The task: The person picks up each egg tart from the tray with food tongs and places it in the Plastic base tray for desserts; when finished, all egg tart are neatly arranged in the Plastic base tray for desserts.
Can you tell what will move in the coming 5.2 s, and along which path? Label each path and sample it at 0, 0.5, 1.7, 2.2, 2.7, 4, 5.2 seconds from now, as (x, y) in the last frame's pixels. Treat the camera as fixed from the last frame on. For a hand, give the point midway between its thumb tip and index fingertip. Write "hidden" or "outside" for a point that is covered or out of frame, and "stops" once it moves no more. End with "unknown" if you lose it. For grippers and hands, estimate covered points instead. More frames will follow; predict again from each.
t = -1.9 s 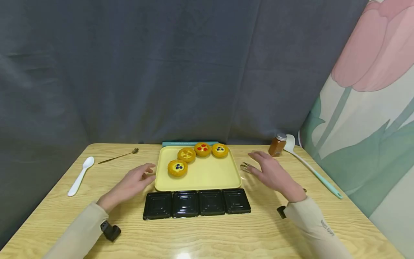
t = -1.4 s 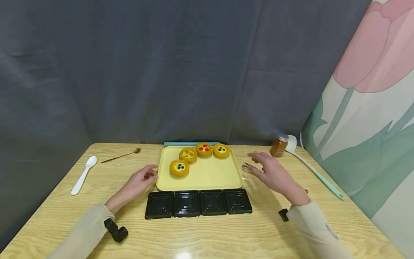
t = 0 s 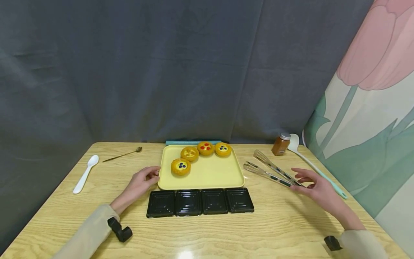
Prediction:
metal food tongs: (272, 171) (272, 171) (271, 170) (271, 170) (270, 169) (245, 157) (238, 154)
right hand: (296, 177) (296, 176) (282, 176) (283, 177) (282, 176) (258, 163) (251, 159)

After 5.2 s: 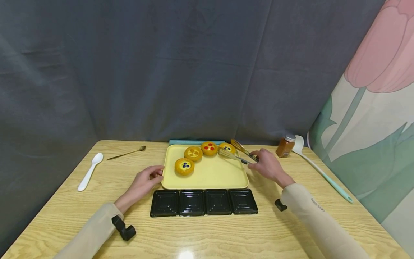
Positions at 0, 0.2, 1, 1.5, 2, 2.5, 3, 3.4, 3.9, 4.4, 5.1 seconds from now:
metal food tongs: (243, 155) (242, 155) (245, 156) (247, 158) (251, 165) (256, 177) (264, 190) (269, 199) (270, 205) (270, 207) (268, 200)
egg tart with blueberries: (227, 150) (227, 150) (228, 150) (230, 152) (231, 158) (235, 169) (240, 180) (243, 188) (244, 193) (244, 196) (244, 197)
right hand: (255, 160) (255, 160) (256, 161) (260, 165) (264, 172) (271, 184) (280, 198) (285, 208) (285, 213) (285, 215) (284, 208)

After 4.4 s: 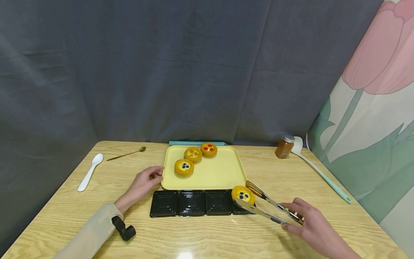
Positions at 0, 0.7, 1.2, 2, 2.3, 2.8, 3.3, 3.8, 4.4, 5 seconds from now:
metal food tongs: (269, 207) (267, 200) (258, 186) (239, 164) (235, 161) (230, 157) (227, 155) (225, 155) (227, 156) (230, 160)
right hand: (284, 215) (283, 209) (271, 192) (253, 170) (248, 166) (242, 161) (239, 160) (237, 160) (238, 161) (242, 165)

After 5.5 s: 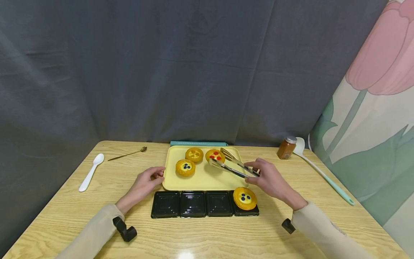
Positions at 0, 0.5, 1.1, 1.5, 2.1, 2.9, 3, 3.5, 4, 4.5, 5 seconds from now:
metal food tongs: (236, 166) (237, 175) (242, 190) (245, 199) (247, 206) (248, 201) (247, 198) (243, 179) (235, 168) (225, 163) (219, 161)
egg tart with red berries: (215, 158) (213, 165) (216, 179) (217, 189) (218, 196) stops
right hand: (249, 172) (252, 182) (257, 198) (259, 207) (262, 214) (263, 208) (262, 206) (258, 187) (249, 175) (239, 168) (232, 166)

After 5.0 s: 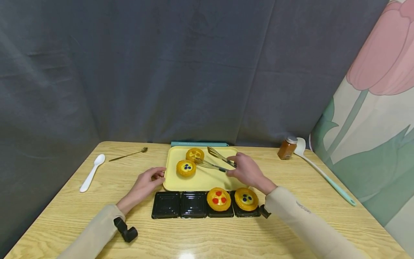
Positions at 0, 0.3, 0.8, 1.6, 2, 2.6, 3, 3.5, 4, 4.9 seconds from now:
metal food tongs: (219, 161) (217, 160) (214, 160) (215, 160) (217, 160) (223, 164) (225, 171) (226, 184) (222, 198) (221, 204)
egg tart with yellow fruit: (195, 155) (195, 155) (195, 155) (195, 156) (196, 156) (201, 157) (202, 163) (200, 174) (194, 190) (192, 198)
right hand: (232, 167) (230, 166) (225, 165) (226, 165) (227, 165) (235, 170) (239, 178) (241, 190) (239, 203) (238, 208)

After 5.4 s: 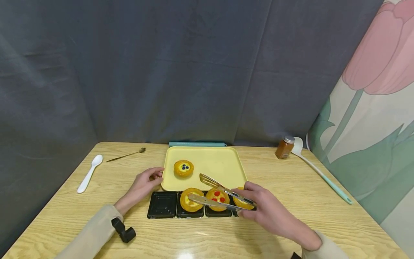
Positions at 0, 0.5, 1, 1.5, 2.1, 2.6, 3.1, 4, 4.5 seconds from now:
metal food tongs: (221, 196) (216, 178) (209, 171) (204, 170) (202, 170) (203, 170) (203, 174) (188, 198) (185, 201)
egg tart with blueberries: (184, 168) (184, 168) (184, 168) (184, 168) (183, 168) (185, 168) (183, 170) (165, 195) (162, 199)
right hand: (239, 202) (232, 184) (222, 177) (218, 175) (215, 175) (215, 175) (216, 179) (205, 201) (202, 205)

